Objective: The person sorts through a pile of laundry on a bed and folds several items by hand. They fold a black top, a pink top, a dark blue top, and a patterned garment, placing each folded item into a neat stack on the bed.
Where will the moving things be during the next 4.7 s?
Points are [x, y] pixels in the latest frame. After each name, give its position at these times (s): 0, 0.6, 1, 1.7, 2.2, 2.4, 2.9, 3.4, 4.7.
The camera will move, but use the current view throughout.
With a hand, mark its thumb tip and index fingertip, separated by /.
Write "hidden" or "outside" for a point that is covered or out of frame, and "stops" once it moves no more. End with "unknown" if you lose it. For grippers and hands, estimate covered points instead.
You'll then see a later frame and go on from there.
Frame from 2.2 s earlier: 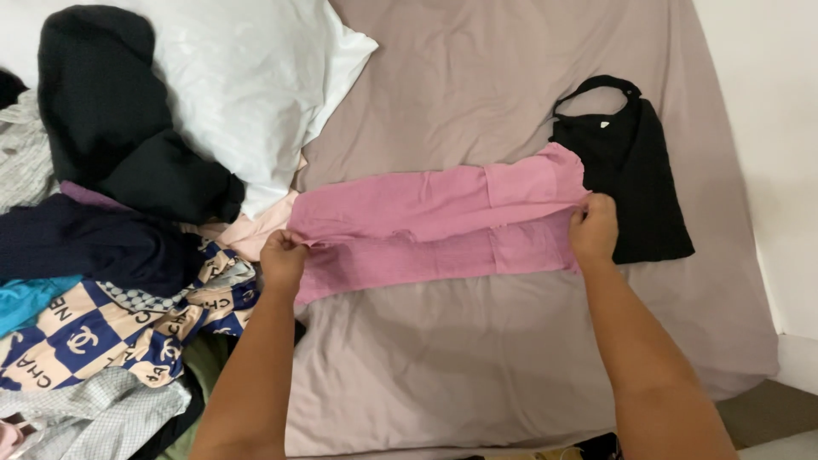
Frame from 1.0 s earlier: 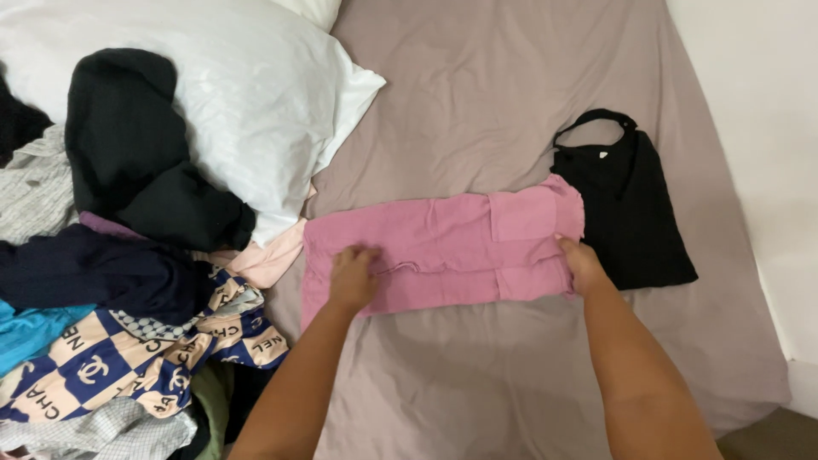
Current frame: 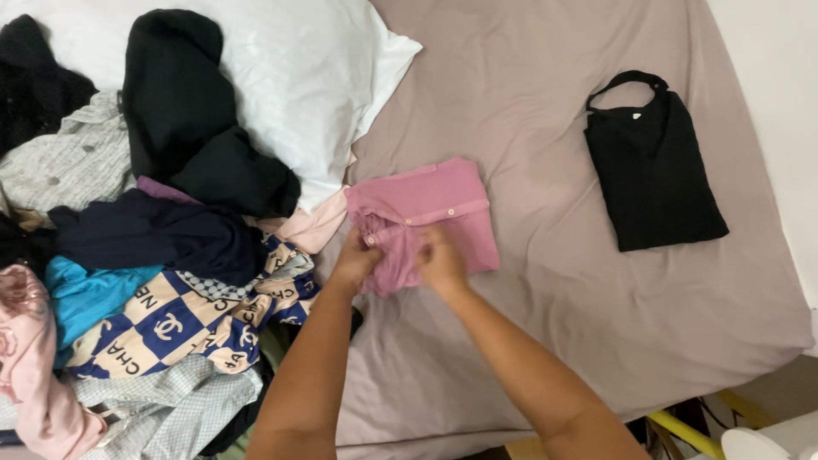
pink buttoned top: [422, 224] [414, 223] [444, 214] [664, 188] [701, 168] [677, 182] [677, 184] [689, 178] [689, 178]
left hand: [382, 252]/[375, 219] [365, 249]/[350, 226] [400, 197]/[436, 222] [607, 175]/[612, 160] [630, 196]/[619, 183] [626, 212]/[590, 195] [608, 214]/[593, 180] [575, 241]/[557, 207] [270, 247]/[263, 222]
right hand: [424, 251]/[424, 231] [473, 219]/[475, 215] [482, 212]/[474, 185] [797, 205]/[775, 186] [749, 243]/[744, 228] [715, 252]/[708, 237] [708, 257]/[700, 242] [664, 253]/[655, 236] [287, 264]/[265, 238]

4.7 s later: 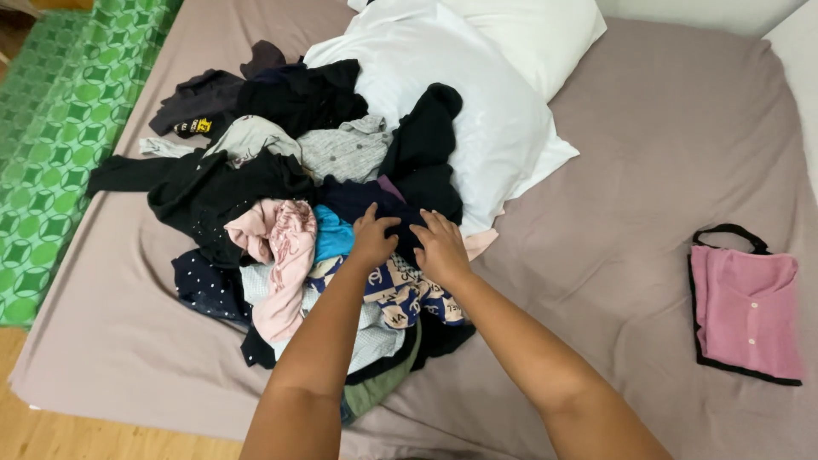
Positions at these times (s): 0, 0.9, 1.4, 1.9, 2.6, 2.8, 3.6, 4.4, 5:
dark navy top: [368, 208] [423, 206] [574, 273] [682, 313] [773, 331] [764, 316] [700, 314] [633, 259] [654, 313]
left hand: [394, 239]/[397, 219] [420, 239]/[439, 215] [552, 295]/[556, 272] [657, 297]/[665, 273] [732, 313]/[736, 289] [657, 280]/[665, 268] [680, 273]/[682, 260] [574, 153]/[575, 136] [710, 283]/[691, 242]
right hand: [417, 251]/[413, 226] [462, 210]/[464, 194] [615, 236]/[608, 221] [772, 291]/[781, 288] [813, 308]/outside outside [791, 309]/[811, 283] [731, 327]/[736, 318] [658, 274]/[649, 263]

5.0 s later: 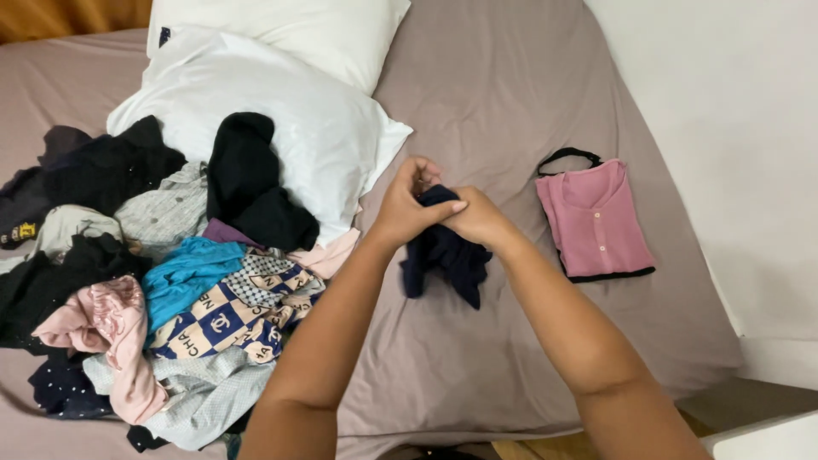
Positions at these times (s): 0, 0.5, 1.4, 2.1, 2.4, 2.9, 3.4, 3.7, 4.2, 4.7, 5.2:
dark navy top: [445, 249] [526, 184] [458, 260] [433, 119] [437, 172] [445, 225] [444, 218] [442, 221] [446, 217] stops
left hand: [457, 209]/[439, 179] [406, 250]/[404, 241] [423, 271]/[428, 242] [285, 123]/[275, 102] [330, 236]/[338, 215] [343, 312]/[360, 305] [344, 256]/[343, 254] [347, 275]/[348, 257] [351, 265]/[349, 230] [354, 282]/[344, 241] [405, 265]/[415, 238]
right hand: [436, 214]/[432, 206] [606, 127]/[607, 87] [486, 235]/[476, 227] [648, 52]/[649, 39] [614, 196]/[611, 188] [567, 307]/[557, 297] [551, 236]/[552, 234] [535, 250]/[545, 239] [558, 236]/[566, 230] [557, 244]/[567, 239] [479, 252]/[478, 239]

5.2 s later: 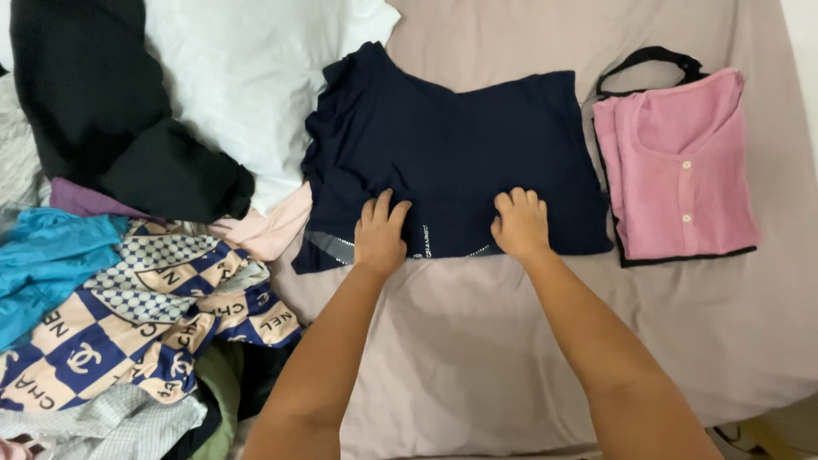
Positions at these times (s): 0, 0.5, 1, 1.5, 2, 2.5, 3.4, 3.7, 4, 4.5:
dark navy top: [454, 166] [452, 169] [460, 172] [458, 170] [454, 192] [455, 194] [461, 194] [460, 191] [446, 192] [426, 184]
left hand: [395, 237]/[409, 201] [349, 121]/[352, 104] [372, 104]/[338, 86] [337, 115]/[321, 106] [335, 218]/[330, 208] [345, 252]/[350, 240] [386, 158]/[383, 138] [416, 168]/[401, 128] [436, 213]/[424, 179] [358, 189]/[357, 180]
right hand: [495, 219]/[496, 202] [537, 102]/[529, 90] [552, 101]/[553, 81] [597, 97]/[608, 92] [588, 194]/[590, 187] [591, 209]/[587, 200] [595, 152]/[611, 143] [555, 191]/[593, 175] [559, 190]/[582, 176] [503, 162]/[524, 110]

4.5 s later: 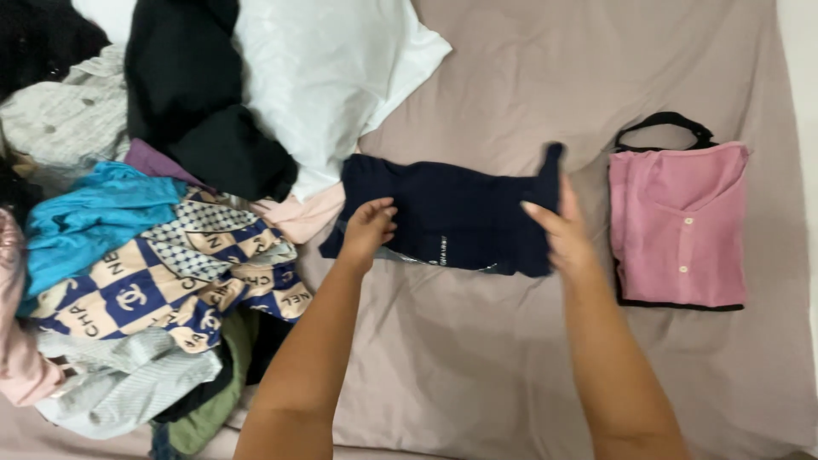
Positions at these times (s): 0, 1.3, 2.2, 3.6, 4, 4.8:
dark navy top: [454, 217] [406, 209] [628, 276] [665, 250] [677, 230] [677, 230]
left hand: [390, 211]/[391, 202] [380, 228]/[367, 211] [582, 248]/[597, 240] [635, 301]/[644, 261] [610, 307]/[612, 259] [332, 274]/[308, 227]
right hand: [526, 209]/[550, 167] [429, 204]/[444, 182] [776, 330]/[767, 312] [708, 313]/[724, 296] [720, 311]/[762, 289] [435, 259]/[432, 234]

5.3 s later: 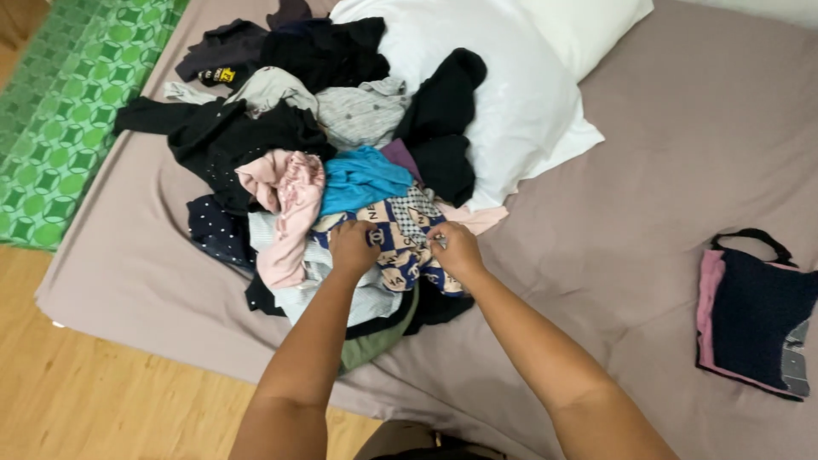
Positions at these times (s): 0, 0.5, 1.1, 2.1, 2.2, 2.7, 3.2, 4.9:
blue and cream checkered garment: [394, 243] [399, 231] [475, 240] [603, 305] [598, 310] [637, 308] [595, 319] [629, 327]
left hand: [374, 247]/[374, 228] [376, 218]/[374, 206] [476, 242]/[475, 186] [732, 284]/[735, 256] [759, 302]/[768, 273] [744, 310]/[742, 224] [740, 333]/[774, 246] [582, 238]/[580, 223]
right hand: [431, 242]/[433, 234] [402, 243]/[410, 208] [512, 195]/[503, 178] [728, 323]/[754, 288] [714, 318]/[748, 295] [803, 323]/[817, 302] [709, 329]/[735, 301] outside

